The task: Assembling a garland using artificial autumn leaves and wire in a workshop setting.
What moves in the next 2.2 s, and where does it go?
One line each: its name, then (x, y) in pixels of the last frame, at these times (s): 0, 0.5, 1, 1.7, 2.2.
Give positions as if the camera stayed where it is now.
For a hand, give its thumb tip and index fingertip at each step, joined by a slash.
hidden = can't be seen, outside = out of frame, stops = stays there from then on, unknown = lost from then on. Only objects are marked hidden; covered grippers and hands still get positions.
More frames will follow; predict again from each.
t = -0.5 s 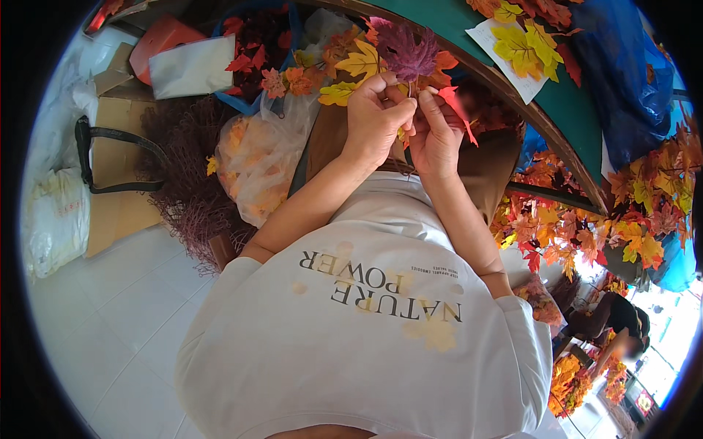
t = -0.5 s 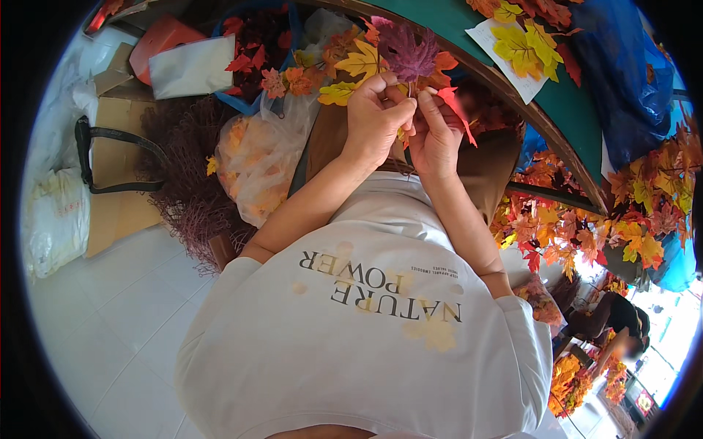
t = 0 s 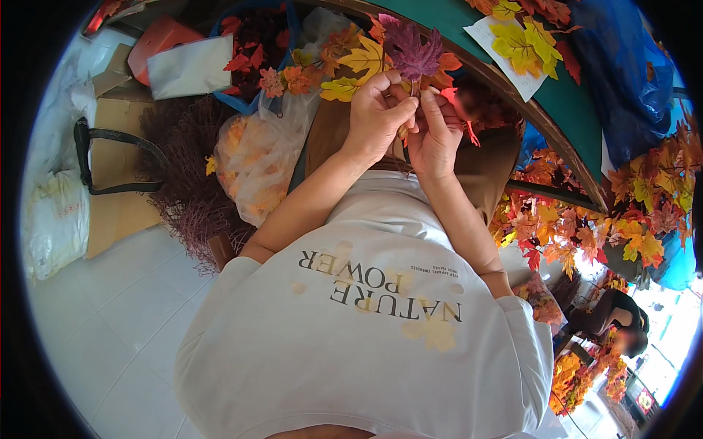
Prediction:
wire garland branch with autumn leaves: (406, 67) (414, 72) (409, 72) (363, 61) (358, 71)
yellow-green maple leaf: (521, 46) (521, 46) (521, 46) (521, 46) (506, 39)
left hand: (416, 100)/(412, 82) (421, 105)/(417, 86) (413, 98)/(412, 89) (375, 75)/(377, 71) (358, 76)/(364, 73)
right hand: (430, 95)/(428, 88) (433, 101)/(434, 95) (421, 97)/(413, 108) (399, 108)/(398, 92) (520, 27)/(522, 15)

